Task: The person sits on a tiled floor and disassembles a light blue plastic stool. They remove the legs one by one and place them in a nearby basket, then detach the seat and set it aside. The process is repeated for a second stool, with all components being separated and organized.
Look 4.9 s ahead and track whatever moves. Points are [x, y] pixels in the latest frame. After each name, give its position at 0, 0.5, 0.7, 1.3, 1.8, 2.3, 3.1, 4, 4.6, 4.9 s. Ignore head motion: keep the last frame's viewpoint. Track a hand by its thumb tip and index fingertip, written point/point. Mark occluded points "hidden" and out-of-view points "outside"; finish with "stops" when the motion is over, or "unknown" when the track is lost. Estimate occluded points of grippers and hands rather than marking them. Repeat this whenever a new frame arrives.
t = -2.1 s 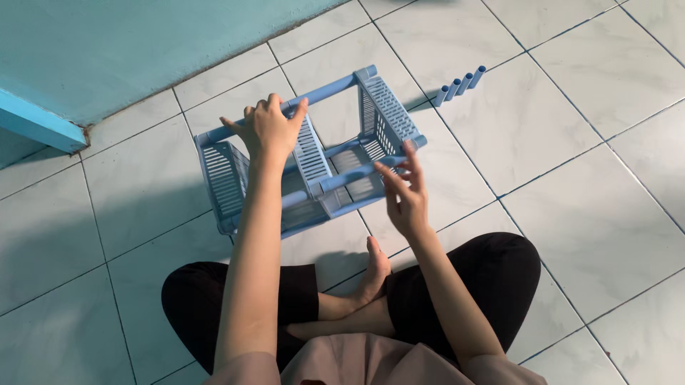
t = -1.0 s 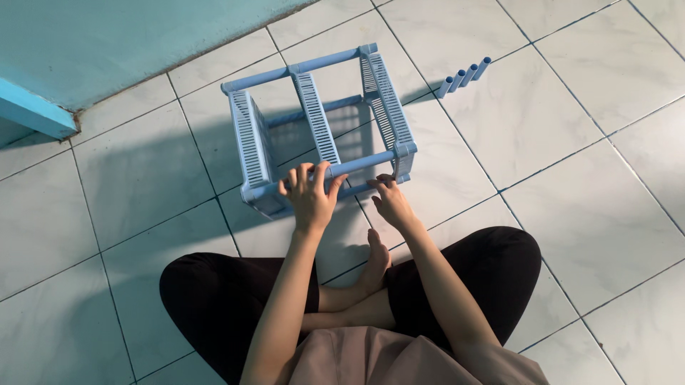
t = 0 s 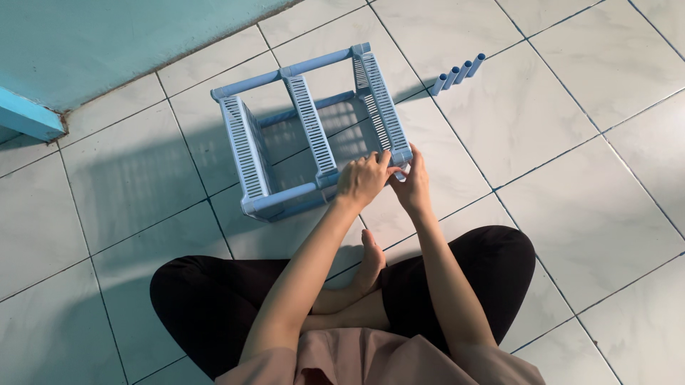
light blue plastic tiered rack: [305, 130] [304, 130] [295, 133] [294, 134] [272, 139] [261, 143] stops
light blue slotted basket tray: [381, 109] [382, 110] [398, 106] [400, 108] [400, 124] [388, 134] [398, 111] [510, 136] [515, 123] [513, 120]
blue plastic tube leg: [369, 165] [377, 168] [377, 168] [376, 170] [357, 171] [348, 174] stops
left hand: [402, 168]/[383, 158] [401, 169]/[375, 167] [399, 170]/[374, 167] [394, 170]/[370, 171] [377, 169]/[354, 171] [369, 172]/[344, 174] stops
right hand: [385, 172]/[406, 142] [391, 170]/[410, 145] [411, 164]/[426, 147] [416, 164]/[438, 141] [426, 169]/[423, 165] [415, 175]/[428, 172] [433, 167]/[436, 151] [473, 178]/[485, 183] [475, 163]/[487, 169] [486, 149]/[511, 171]

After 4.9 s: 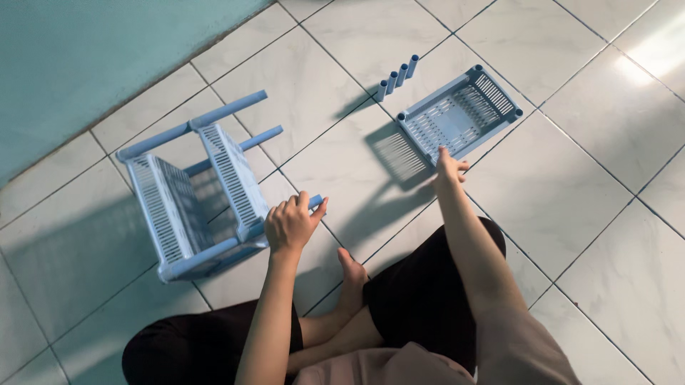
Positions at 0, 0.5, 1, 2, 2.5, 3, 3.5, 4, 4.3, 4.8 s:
light blue plastic tiered rack: [201, 195] [210, 186] [211, 185] [209, 186] [207, 187] [204, 188] [190, 197] stops
blue plastic tube leg: [302, 207] [302, 210] [300, 207] [300, 207] [299, 209] [297, 210] [291, 206] [283, 207] [283, 209] [291, 208]
left hand: [326, 198]/[303, 206] [327, 198]/[305, 206] [326, 196]/[304, 206] [325, 196]/[303, 205] [324, 197]/[303, 207] [322, 196]/[301, 206] [313, 198]/[290, 180] [247, 222]/[227, 219] [262, 228]/[237, 231] [260, 230]/[235, 232]
right hand: [440, 148]/[468, 164] [453, 149]/[469, 138] [456, 146]/[474, 138] [459, 151]/[478, 143] [458, 152]/[464, 146] [507, 158]/[503, 162] [480, 164]/[488, 152] [351, 227]/[348, 213] [283, 230]/[278, 211] [267, 233]/[276, 214]

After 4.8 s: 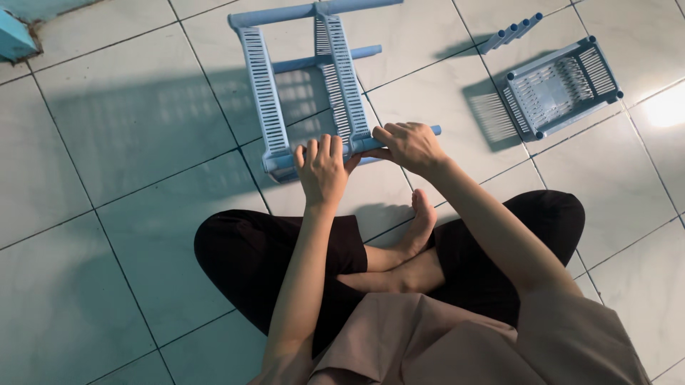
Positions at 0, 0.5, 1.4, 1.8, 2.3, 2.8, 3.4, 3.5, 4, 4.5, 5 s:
blue plastic tube leg: [405, 136] [406, 138] [406, 144] [406, 144] [406, 143] [470, 151] [461, 155] [463, 157] [472, 154] [493, 149] outside
left hand: [362, 150]/[336, 146] [355, 148]/[337, 144] [363, 156]/[342, 143] [362, 157]/[344, 144] [362, 157]/[345, 143] [359, 158]/[342, 148] [356, 154]/[335, 147] [356, 154]/[335, 143] [434, 190]/[432, 182] [445, 176]/[436, 180] [452, 157]/[447, 171]
right hand: [368, 156]/[383, 139] [365, 159]/[383, 145] [386, 156]/[393, 141] [387, 157]/[390, 146] [385, 148]/[397, 160] [451, 156]/[461, 140] [464, 165]/[476, 138] [464, 159]/[459, 141] [463, 150]/[458, 143] [491, 148]/[500, 136] outside

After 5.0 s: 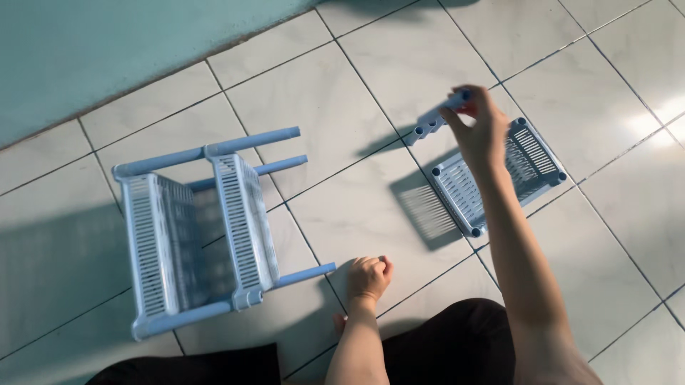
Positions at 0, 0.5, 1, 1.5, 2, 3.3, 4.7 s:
blue plastic tube leg: [444, 109] [412, 109] [413, 111] [410, 115] hidden [448, 144] [430, 145]
right hand: [441, 108]/[458, 88] [411, 108]/[421, 92] [409, 114]/[422, 94] [406, 118]/[419, 91] [402, 107]/[408, 90] [443, 145]/[449, 130] [430, 142]/[443, 127]

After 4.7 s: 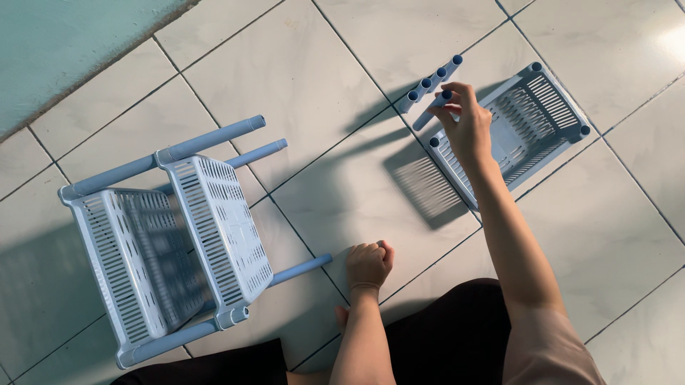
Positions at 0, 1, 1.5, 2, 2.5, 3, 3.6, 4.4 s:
light blue plastic tiered rack: [171, 255] [171, 255] [171, 255] [171, 255] [171, 255] [201, 220] [180, 251] [131, 319]
blue plastic tube leg: [301, 268] [301, 268] [301, 268] [301, 268] [301, 268] [301, 268] [311, 257] [306, 288]
left hand: [384, 242]/[379, 262] [384, 242]/[379, 262] [383, 243]/[378, 262] [396, 257]/[392, 260] [217, 322]/[206, 316] [252, 284]/[246, 269] [253, 300]/[244, 293] [211, 351]/[194, 338]
right hand: [432, 107]/[446, 88] [417, 107]/[436, 82] [425, 124]/[480, 77] [418, 256]/[446, 232] [315, 302]/[307, 283] [319, 312]/[311, 301] [320, 304]/[314, 300] [314, 307]/[310, 303]

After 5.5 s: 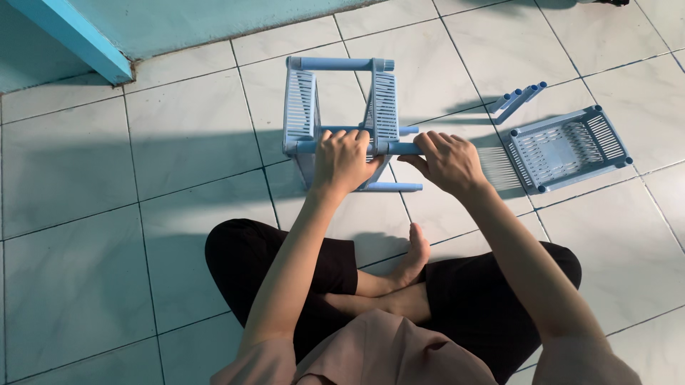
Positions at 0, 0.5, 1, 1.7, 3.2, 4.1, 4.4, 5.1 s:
light blue plastic tiered rack: [340, 114] [347, 118] [331, 117] [325, 116] [319, 114] stops
blue plastic tube leg: [430, 148] [430, 154] [493, 171] [492, 196] [548, 98] [529, 99] stops
left hand: [385, 154]/[362, 149] [388, 159]/[364, 152] [370, 156]/[351, 148] [371, 153]/[350, 145] [467, 209]/[463, 208] stops
right hand: [400, 160]/[422, 146] [406, 161]/[423, 157] [480, 162]/[499, 184] [492, 190]/[486, 171] [540, 101]/[555, 86] [520, 106]/[537, 89] [519, 104]/[537, 88] [519, 112]/[539, 92]

